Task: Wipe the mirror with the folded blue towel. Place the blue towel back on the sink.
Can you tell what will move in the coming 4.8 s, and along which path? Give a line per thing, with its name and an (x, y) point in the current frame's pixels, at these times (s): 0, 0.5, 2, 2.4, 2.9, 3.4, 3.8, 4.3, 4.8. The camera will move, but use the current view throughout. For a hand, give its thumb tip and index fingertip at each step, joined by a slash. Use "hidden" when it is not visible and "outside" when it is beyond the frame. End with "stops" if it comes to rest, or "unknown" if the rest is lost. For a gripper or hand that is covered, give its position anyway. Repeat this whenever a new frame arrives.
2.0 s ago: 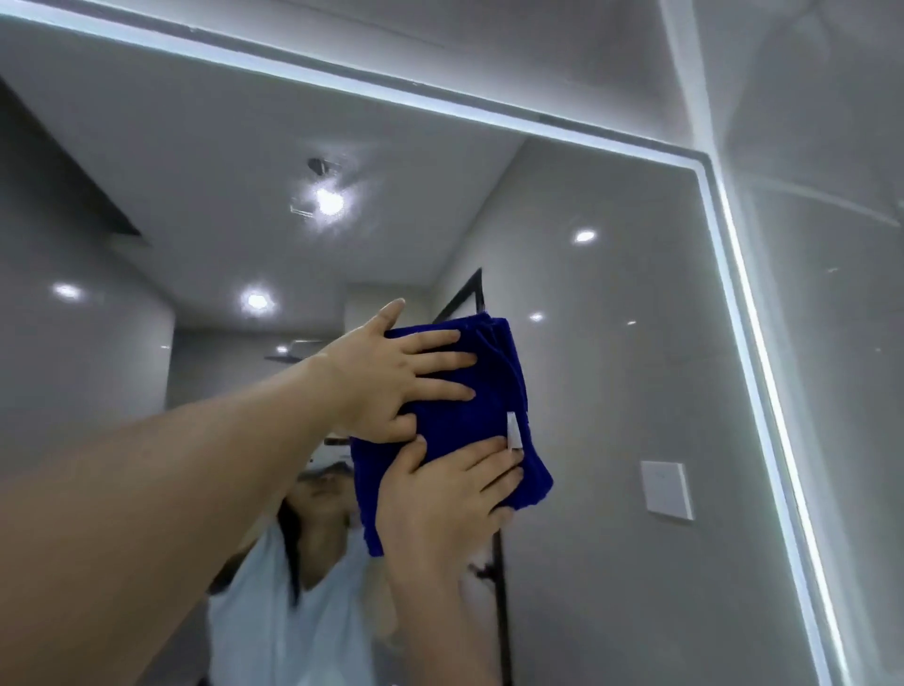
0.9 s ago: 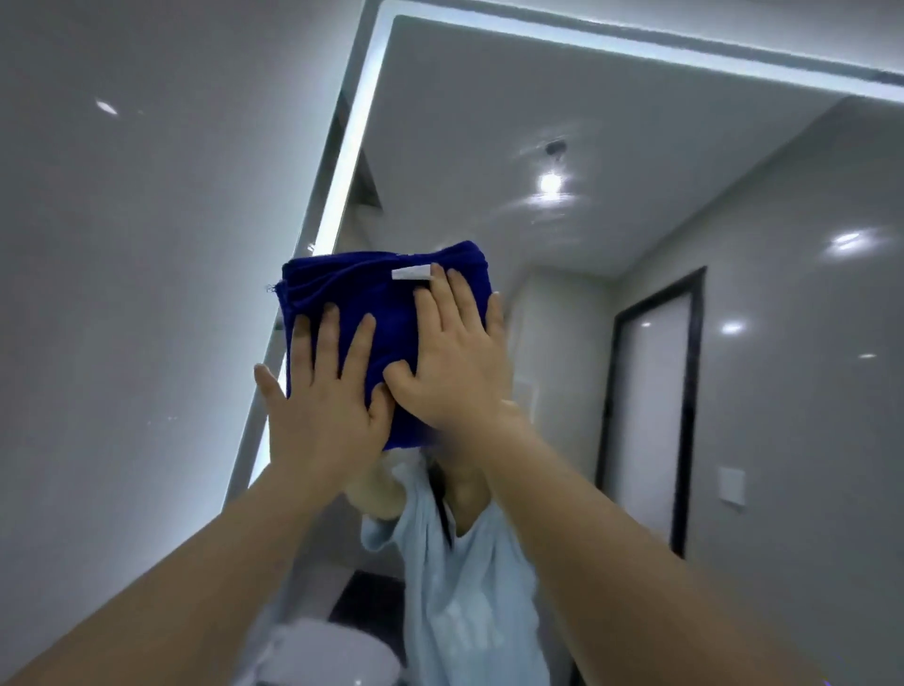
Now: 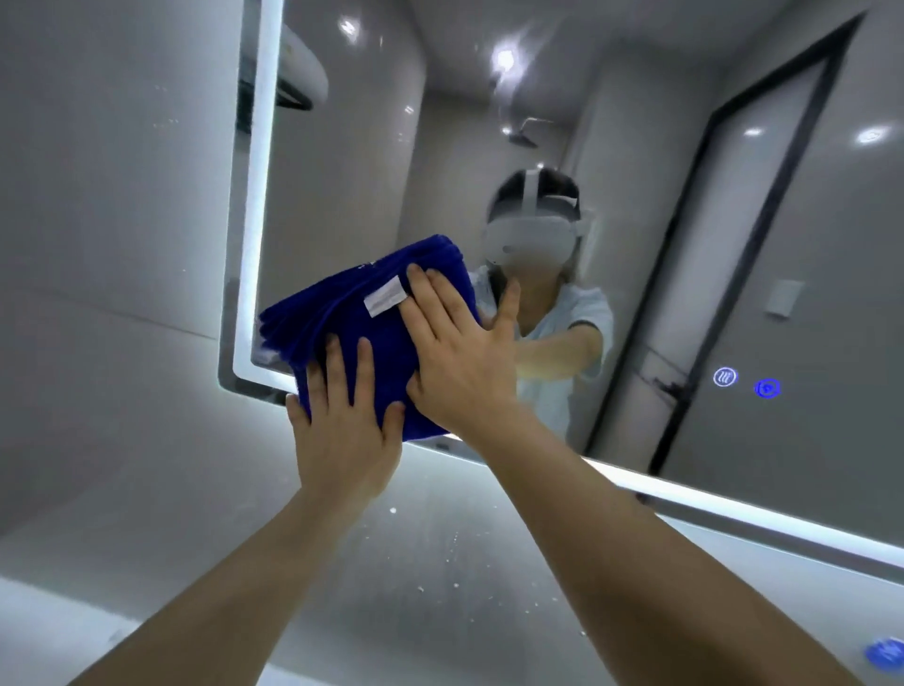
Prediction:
folded blue towel: (381, 347) (566, 375) outside (873, 453) (535, 358) (377, 358) (329, 382) (318, 384) (325, 391)
left hand: (389, 397)/(355, 347) (567, 426)/(528, 374) outside (872, 458)/outside (487, 363)/(545, 337) (324, 376)/(380, 330) (294, 418)/(329, 340) (349, 329)/(362, 255) (345, 324)/(352, 287)
right hand: (415, 358)/(412, 295) (618, 392)/(611, 320) outside (814, 464)/outside unknown

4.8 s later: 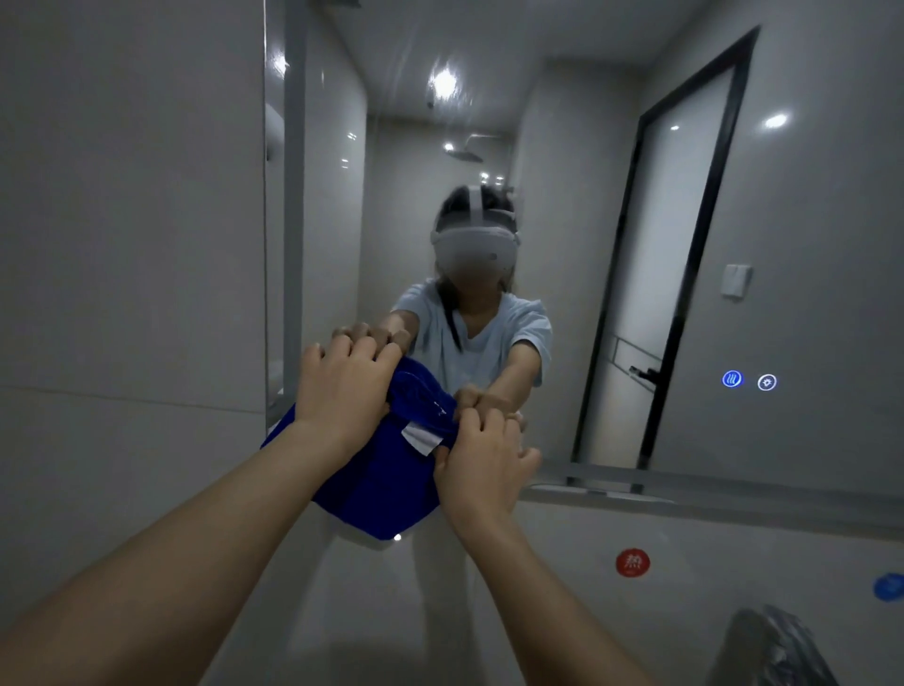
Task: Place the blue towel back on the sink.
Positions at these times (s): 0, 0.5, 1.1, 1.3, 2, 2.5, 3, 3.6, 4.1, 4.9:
folded blue towel: (381, 447) (396, 517) (662, 583) (767, 627) outside outside (713, 645) (655, 563) (666, 177) (690, 156)
left hand: (390, 382)/(390, 345) (397, 458)/(382, 433) (709, 484)/(691, 556) (759, 510)/(710, 498) outside (721, 613)/(703, 569) (736, 506)/(685, 457) (644, 586)/(604, 434) (617, 223)/(624, 58) (608, 214)/(684, 45)
right hand: (447, 438)/(460, 409) (472, 469)/(467, 446) (766, 449)/(708, 409) (792, 473)/(755, 419) outside/(876, 682) outside/(836, 663) outside/(872, 642) (681, 586)/(687, 480) (672, 225)/(741, 101) (672, 219)/(771, 104)

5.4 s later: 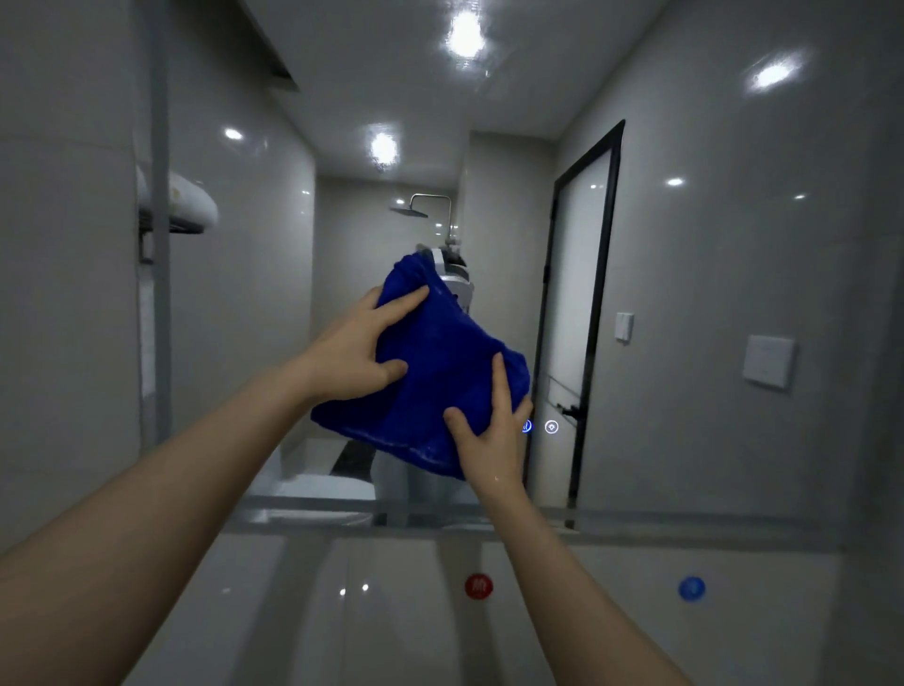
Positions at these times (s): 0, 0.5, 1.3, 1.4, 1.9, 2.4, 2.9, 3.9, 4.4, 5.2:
folded blue towel: (428, 379) (326, 532) (164, 605) (171, 595) (302, 429) (386, 334) (387, 339) (385, 334) (389, 337) (265, 199)
left hand: (408, 362)/(429, 280) (321, 463)/(412, 410) (150, 528)/(254, 434) (156, 534)/(254, 427) (243, 459)/(277, 303) (344, 359)/(343, 254) (341, 344)/(350, 274) (403, 360)/(389, 277) (403, 380)/(390, 285) (297, 229)/(217, 136)
right hand: (439, 404)/(494, 347) (414, 583)/(368, 527) outside/(225, 609) outside/(230, 592) (325, 490)/(375, 378) (417, 369)/(410, 288) (411, 372)/(406, 286) (371, 354)/(391, 304) (384, 338)/(415, 289) (246, 180)/(244, 119)

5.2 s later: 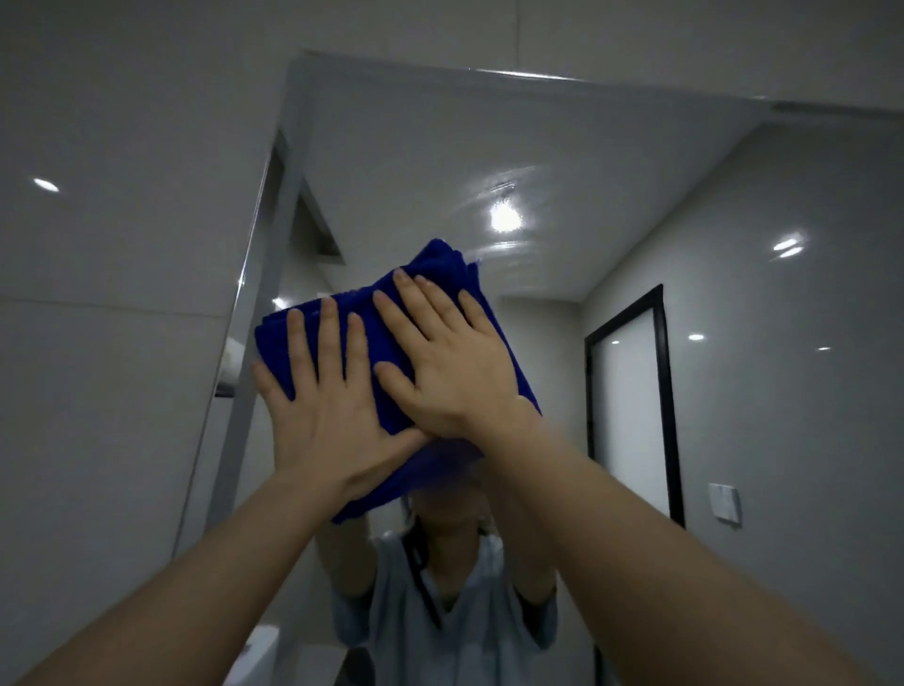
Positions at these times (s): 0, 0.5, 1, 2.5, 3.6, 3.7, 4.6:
folded blue towel: (395, 376) (391, 218) (515, 227) outside (368, 418) (385, 368) (624, 235)
left hand: (443, 418)/(344, 300) (446, 226)/(361, 137) (557, 246)/(508, 143) outside (398, 454)/(345, 331) (426, 389)/(358, 282) (677, 244)/(613, 158)
right hand: (380, 353)/(378, 281) (392, 184)/(386, 127) (519, 193)/(530, 138) outside (362, 389)/(379, 312) (379, 334)/(389, 265) (635, 204)/(631, 155)

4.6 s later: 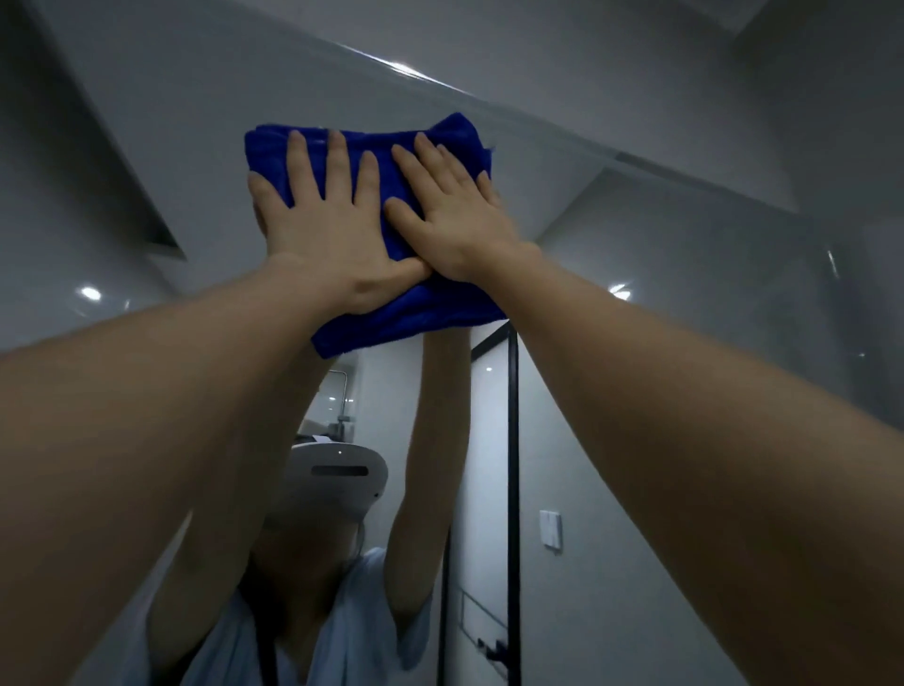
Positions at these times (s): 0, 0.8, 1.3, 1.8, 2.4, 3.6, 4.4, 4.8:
folded blue towel: (384, 233) (759, 326) (833, 406) (870, 562) (725, 512) outside outside outside
left hand: (435, 250)/(368, 137) (803, 347)/(773, 260) (891, 438)/(865, 345) outside/(903, 494) (750, 551)/(762, 443) outside outside outside
right hand: (391, 197)/(397, 141) (771, 305)/(774, 268) (852, 392)/(862, 359) (878, 549)/outside (732, 499)/(768, 460) outside outside outside

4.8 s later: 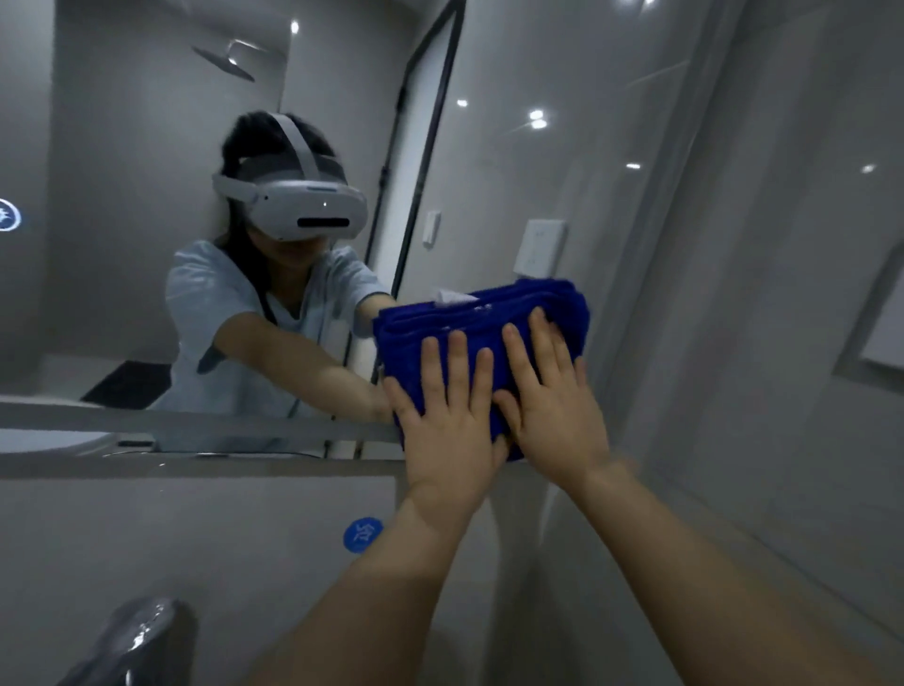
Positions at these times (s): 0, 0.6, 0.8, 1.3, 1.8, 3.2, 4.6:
folded blue towel: (483, 371) (453, 460) (357, 459) outside outside hidden hidden
left hand: (509, 440)/(462, 334) (462, 496)/(519, 435) (349, 502)/(420, 441) outside outside unknown
right hand: (493, 386)/(509, 322) (456, 477)/(515, 461) (354, 482)/(427, 463) outside outside outside unknown

